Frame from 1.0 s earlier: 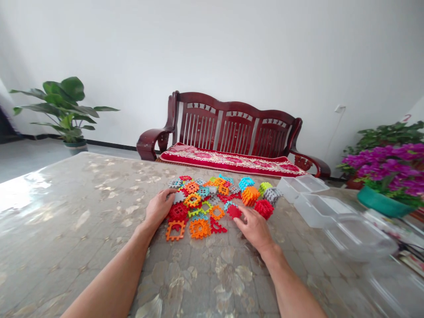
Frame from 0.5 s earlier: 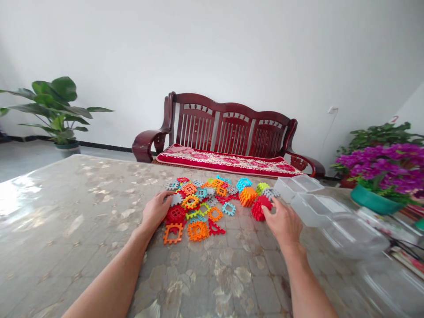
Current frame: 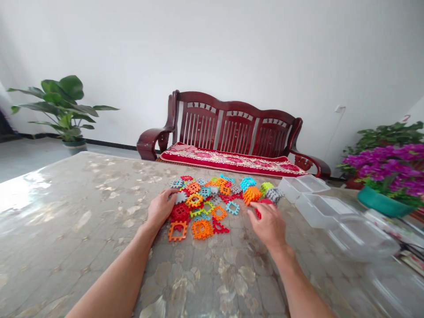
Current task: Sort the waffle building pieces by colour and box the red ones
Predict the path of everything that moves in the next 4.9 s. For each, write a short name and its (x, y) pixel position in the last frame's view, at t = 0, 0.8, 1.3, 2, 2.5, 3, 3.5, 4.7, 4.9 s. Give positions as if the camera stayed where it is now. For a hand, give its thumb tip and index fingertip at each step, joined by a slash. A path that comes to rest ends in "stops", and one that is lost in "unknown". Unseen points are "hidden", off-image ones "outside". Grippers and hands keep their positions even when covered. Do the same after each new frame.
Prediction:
red square waffle piece: (180, 211) (180, 211) (180, 211) (177, 215) (192, 201) (223, 211) (224, 211) (265, 205) (268, 204)
right hand: (252, 211)/(251, 205) (237, 221)/(231, 220) (205, 221)/(196, 214) (186, 214)/(178, 214) (199, 203)/(195, 194) (227, 211)/(229, 201) (224, 215)/(227, 202) (262, 201)/(265, 191) (241, 208)/(241, 197)

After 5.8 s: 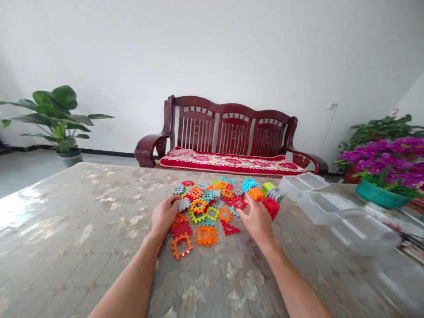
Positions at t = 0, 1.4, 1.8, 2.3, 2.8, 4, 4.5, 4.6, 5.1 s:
red square waffle piece: (240, 203) (269, 206) stops
small orange waffle frame: (225, 214) (225, 214) (225, 214) (224, 215) hidden (232, 210) (228, 211) (227, 211) (231, 203)
right hand: (240, 208)/(245, 195) (228, 220)/(225, 220) (228, 216)/(225, 218) (223, 218)/(223, 213) (228, 218)/(219, 214) (239, 215)/(237, 201) (233, 217)/(228, 203) (231, 217)/(227, 203) (234, 208)/(236, 195)

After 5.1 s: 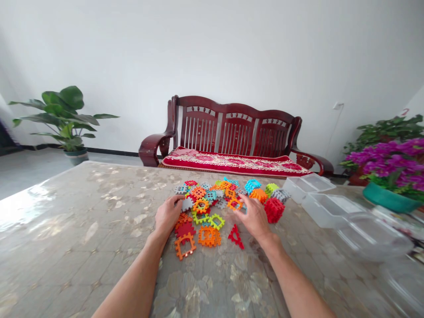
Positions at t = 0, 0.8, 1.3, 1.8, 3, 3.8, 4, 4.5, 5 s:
small orange waffle frame: (235, 204) (260, 194) (258, 194) (258, 194) (258, 194) (258, 194) (258, 194) hidden hidden
orange square waffle piece: (207, 236) (207, 236) (207, 236) (209, 229) (230, 210) (231, 210) (232, 209) (257, 192) (260, 192)
right hand: (238, 209)/(239, 196) (262, 195)/(269, 183) (211, 243)/(210, 223) (212, 237)/(213, 235) (230, 215)/(231, 206) (233, 214)/(231, 201) (233, 212)/(235, 197) (255, 195)/(262, 180) (261, 193)/(270, 181)

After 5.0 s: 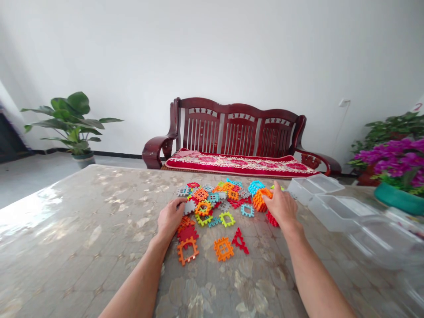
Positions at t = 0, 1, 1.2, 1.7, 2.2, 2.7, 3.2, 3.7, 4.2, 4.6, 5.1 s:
orange square waffle piece: (223, 249) (224, 247) (226, 218) (232, 220) (233, 218) (266, 191) (265, 193) stops
orange square waffle frame: (187, 251) (187, 251) (187, 251) (187, 251) (187, 251) (187, 251) (187, 251) (187, 251) (198, 247) (216, 234) (217, 233)
right hand: (266, 195)/(274, 183) (227, 249)/(223, 238) (235, 219)/(230, 217) (245, 226)/(233, 213) (235, 227)/(230, 211) (266, 194)/(273, 183) (262, 194)/(268, 184) (199, 248)/(195, 225) (202, 257)/(192, 239) (216, 244)/(217, 230) (219, 240)/(218, 213)

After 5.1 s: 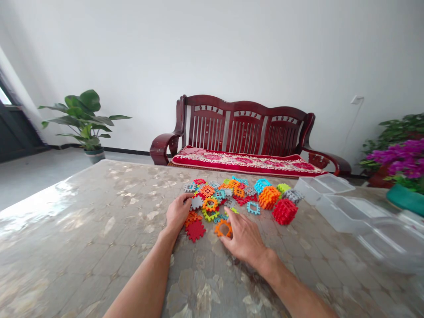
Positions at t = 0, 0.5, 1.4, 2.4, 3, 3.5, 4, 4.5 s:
orange square waffle frame: (223, 229) (236, 214) (243, 208) (271, 192) stops
right hand: (225, 235)/(224, 209) (236, 222)/(239, 200) (245, 213)/(249, 195) (247, 208)/(247, 197) (239, 219)/(238, 208) (237, 220)/(239, 200) (240, 216)/(241, 197) unknown

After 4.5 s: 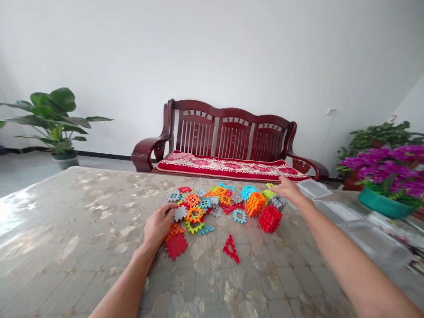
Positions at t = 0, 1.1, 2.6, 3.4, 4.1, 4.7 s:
lime green waffle frame: (194, 226) (194, 226) (200, 220) (225, 217) (229, 218) (222, 219)
orange round-hole waffle piece: (195, 215) (195, 215) hidden (225, 223) stops

